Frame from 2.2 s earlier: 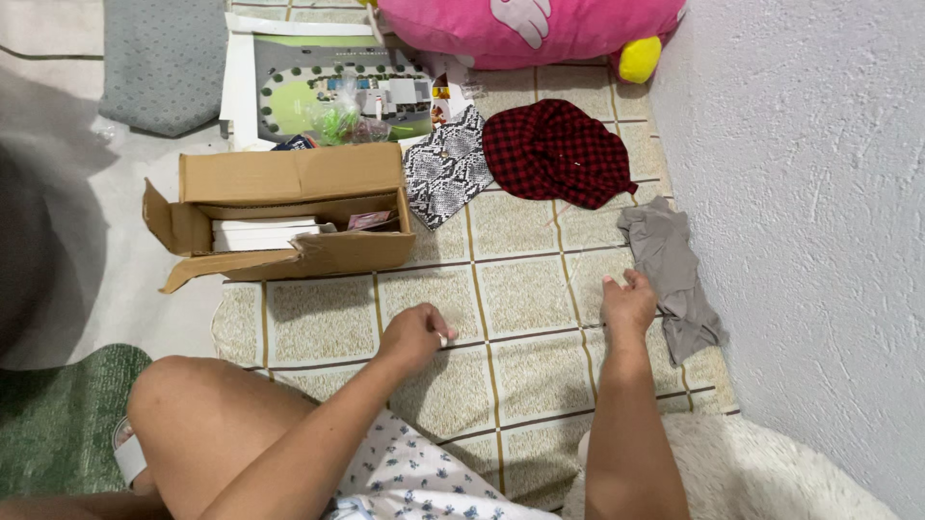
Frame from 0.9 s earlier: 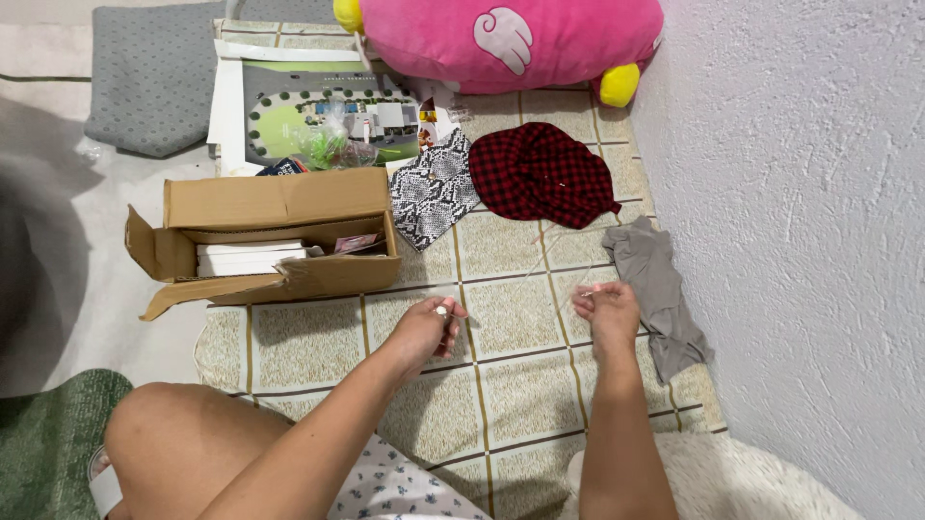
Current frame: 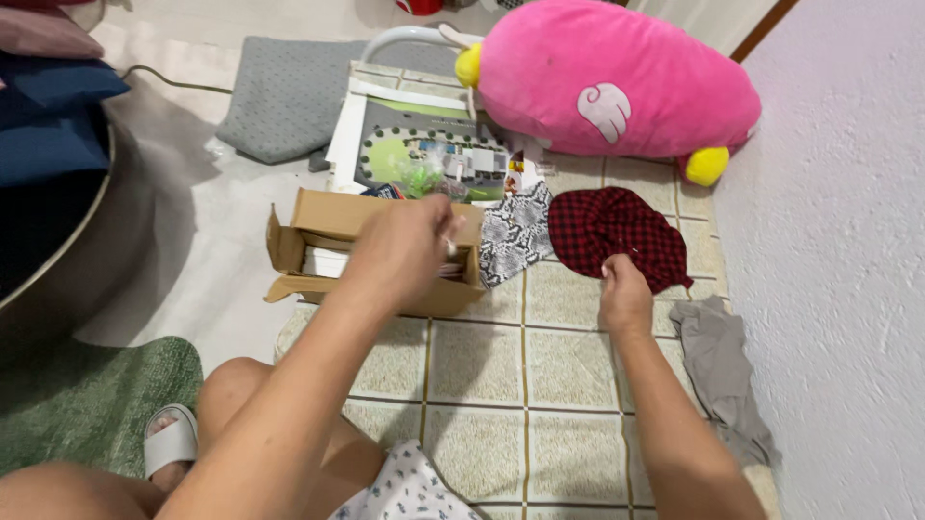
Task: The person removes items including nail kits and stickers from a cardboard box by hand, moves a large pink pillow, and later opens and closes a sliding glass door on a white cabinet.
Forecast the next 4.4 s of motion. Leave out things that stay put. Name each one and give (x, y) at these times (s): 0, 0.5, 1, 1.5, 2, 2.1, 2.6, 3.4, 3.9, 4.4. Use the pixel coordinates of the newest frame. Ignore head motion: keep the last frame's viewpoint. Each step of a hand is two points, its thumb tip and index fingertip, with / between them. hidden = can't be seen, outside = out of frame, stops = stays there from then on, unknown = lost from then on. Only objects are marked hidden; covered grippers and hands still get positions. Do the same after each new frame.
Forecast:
brown cardboard box: (369, 253) (369, 253) (377, 269) (381, 352) (370, 342) (370, 351) (364, 360) (366, 342) (353, 321) (363, 314)
left hand: (454, 222)/(437, 232) (414, 249)/(415, 250) (402, 292)/(391, 220) (352, 326)/(374, 280) (347, 309)/(365, 290) (346, 313)/(366, 296) (349, 321)/(370, 301) (351, 308)/(369, 290) (342, 298)/(349, 251) (293, 377)/(278, 284)
right hand: (602, 269)/(605, 266) (443, 250)/(444, 240) (445, 281)/(465, 229) (475, 336)/(481, 313) (423, 188)/(436, 173) (397, 197)/(404, 178) (396, 204)/(384, 181) (392, 247)/(391, 238) (409, 312)/(400, 287) (446, 332)/(428, 339)

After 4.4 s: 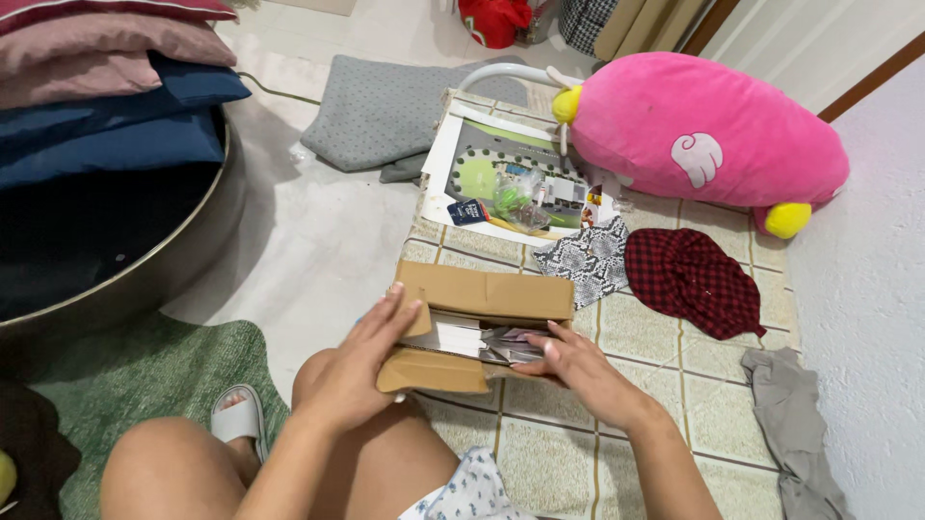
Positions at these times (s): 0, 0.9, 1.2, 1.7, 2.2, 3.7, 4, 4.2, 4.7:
brown cardboard box: (477, 329) (475, 322) (472, 327) (462, 280) (470, 273) (473, 263) stops
red and black plaid cap: (692, 280) (692, 280) (692, 280) (692, 280) (692, 280) (711, 305) (739, 241) (721, 134) outside
small gray cloth: (791, 428) (791, 428) (791, 428) (791, 428) (791, 428) (325, 211) (283, 253) (128, 205) (140, 104)
left hand: (407, 381)/(408, 294) (419, 314)/(398, 284) (422, 332)/(409, 280) (438, 329)/(391, 271) (417, 310)/(409, 235) (337, 185)/(319, 197) (270, 182)/(245, 191) (112, 111)/(101, 145) (44, 29)/(64, 41)
right hand: (546, 356)/(522, 360) (526, 322)/(550, 292) (547, 314)/(553, 304) (645, 340)/(700, 362) (610, 370)/(666, 369) (631, 316)/(677, 268) (648, 274)/(702, 240) (653, 186)/(713, 161) outside

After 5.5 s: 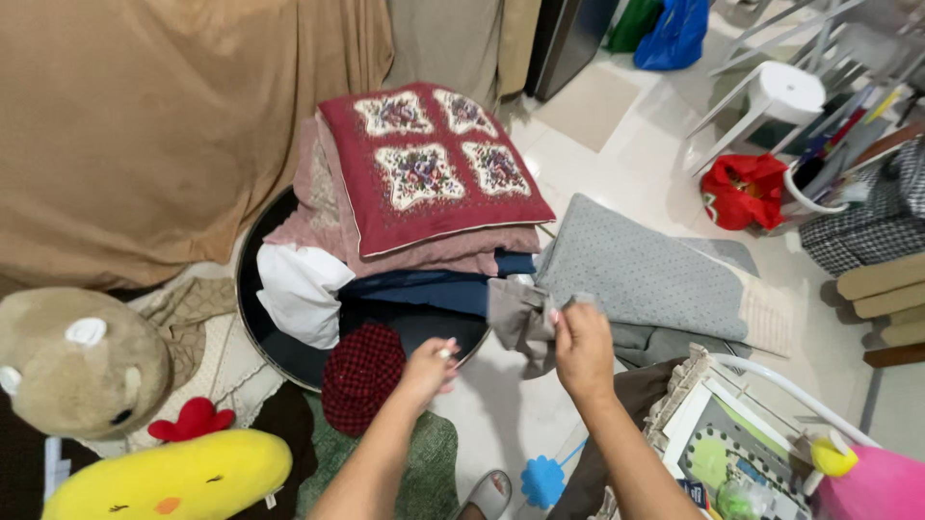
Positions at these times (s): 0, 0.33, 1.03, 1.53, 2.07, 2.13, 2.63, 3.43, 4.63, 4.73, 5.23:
brown cardboard box: outside outside outside outside outside outside outside outside outside (794, 477) (771, 258)
red and black plaid cap: (363, 378) (356, 365) (404, 304) (411, 310) (358, 363) (361, 367) (464, 362) (597, 470) outside outside (870, 297)
small gray cloth: (526, 321) (528, 432) (486, 403) (497, 419) (464, 407) (461, 405) (607, 431) (576, 513) outside outside (771, 448)
white bag: (302, 292) (302, 292) (302, 292) (294, 313) (363, 300) (377, 300) (458, 299) (618, 385) (728, 392) (734, 384) (754, 199)
left hand: (450, 350)/(455, 358) (387, 388)/(366, 390) (385, 310)/(377, 288) (293, 334)/(270, 320) (305, 327)/(316, 259) (315, 320)/(325, 250) (389, 318)/(397, 253) (598, 402)/(600, 406) (740, 391)/(742, 398) (765, 383)/(750, 384) (786, 237)/(749, 241)
right hand: (554, 321)/(561, 330) (517, 322)/(521, 335) (437, 327)/(438, 312) (451, 306)/(459, 306) (371, 284)/(396, 305) (384, 287)/(399, 300) (518, 326)/(509, 332) (653, 408)/(639, 410) outside outside (838, 267)/(829, 293)

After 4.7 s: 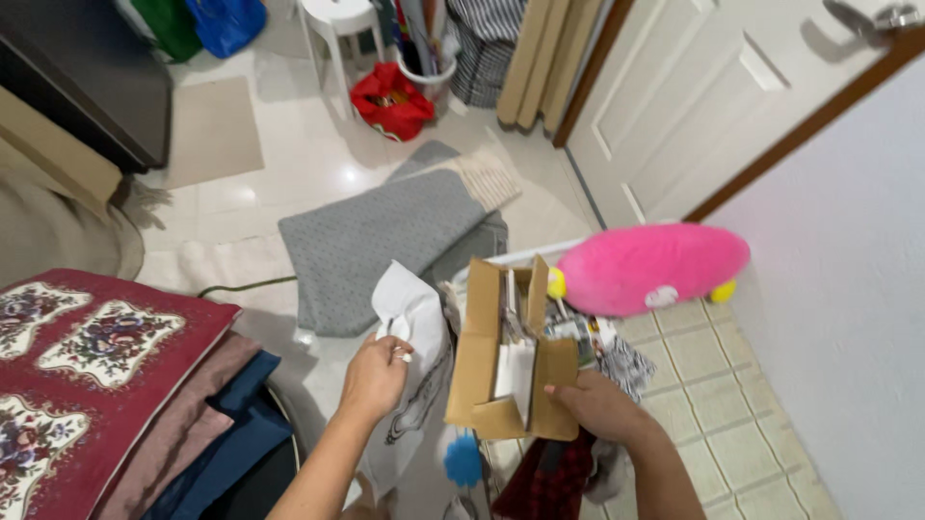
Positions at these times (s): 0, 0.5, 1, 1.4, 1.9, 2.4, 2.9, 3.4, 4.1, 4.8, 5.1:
brown cardboard box: (509, 354) (336, 190) (190, 37) outside outside outside outside outside outside outside outside
red and black plaid cap: (546, 477) (400, 264) (358, 135) (297, 29) outside outside outside outside outside outside outside
small gray cloth: (610, 474) (482, 270) (391, 126) (326, 40) outside outside outside outside outside outside outside
white bag: (409, 347) (289, 172) (140, 22) outside outside outside outside outside outside stops
left hand: (406, 345)/(406, 347) (332, 205)/(320, 226) (188, 57)/(187, 73) outside outside outside outside outside outside outside outside
right hand: (550, 390)/(553, 398) (375, 205)/(398, 221) (349, 78)/(366, 103) (265, 1)/outside outside outside outside outside outside outside outside

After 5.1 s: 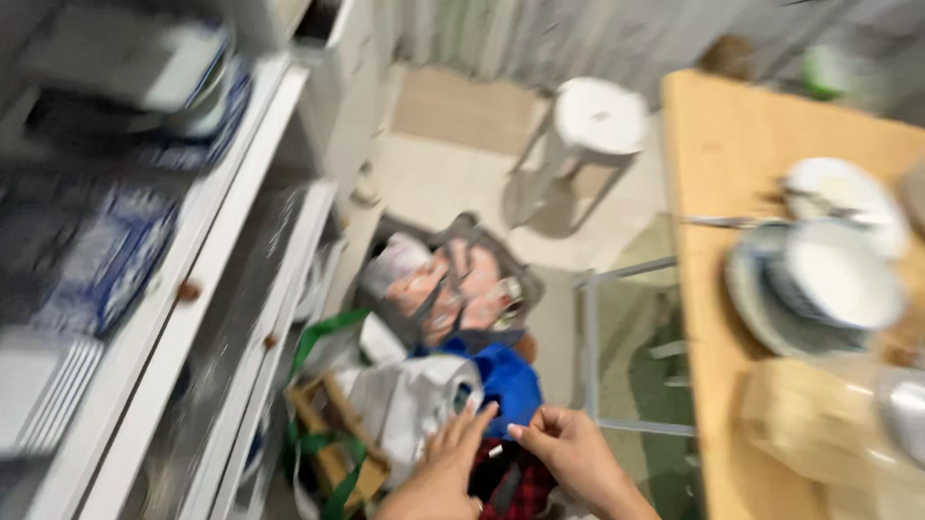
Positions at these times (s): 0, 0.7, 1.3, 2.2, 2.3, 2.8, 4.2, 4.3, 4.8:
red and black plaid cap: (513, 484) outside outside outside outside hidden hidden hidden hidden
left hand: (476, 498)/(484, 408) outside outside unknown
right hand: (515, 427)/(539, 447) outside outside unknown

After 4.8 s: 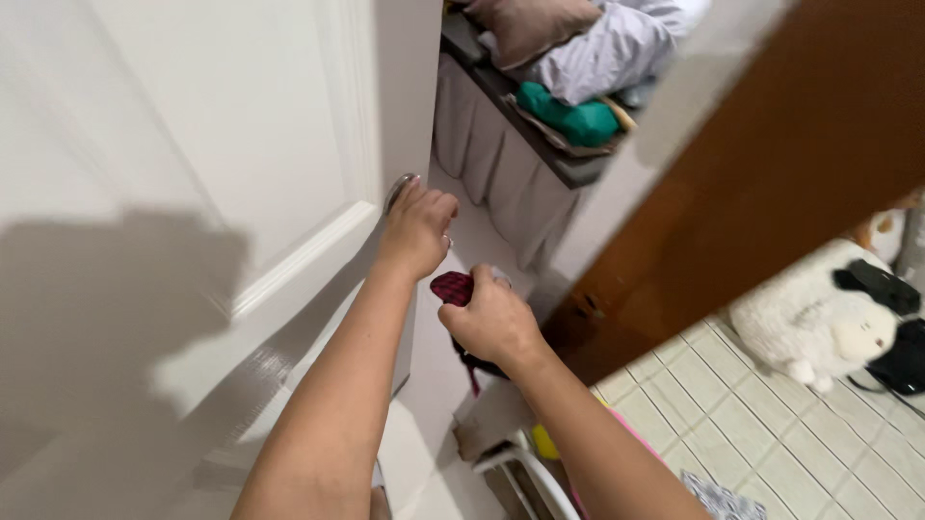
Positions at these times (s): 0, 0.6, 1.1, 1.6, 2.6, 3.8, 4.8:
red and black plaid cap: (462, 306) (417, 242) (367, 169) (427, 189) (209, 220) outside hidden
small gray cloth: (500, 277) (429, 214) (378, 132) (457, 168) (321, 125) hidden hidden
white paneled door: (195, 246) (54, 174) (47, 203) stops
left hand: (442, 224)/(451, 217) (378, 231)/(341, 241) (372, 150)/(387, 172) (414, 142)/(426, 158) (180, 190)/(207, 201) outside outside
right hand: (450, 312)/(475, 284) (395, 262)/(419, 210) (354, 187)/(385, 125) (457, 172)/(459, 159) (335, 160)/(350, 129) unknown

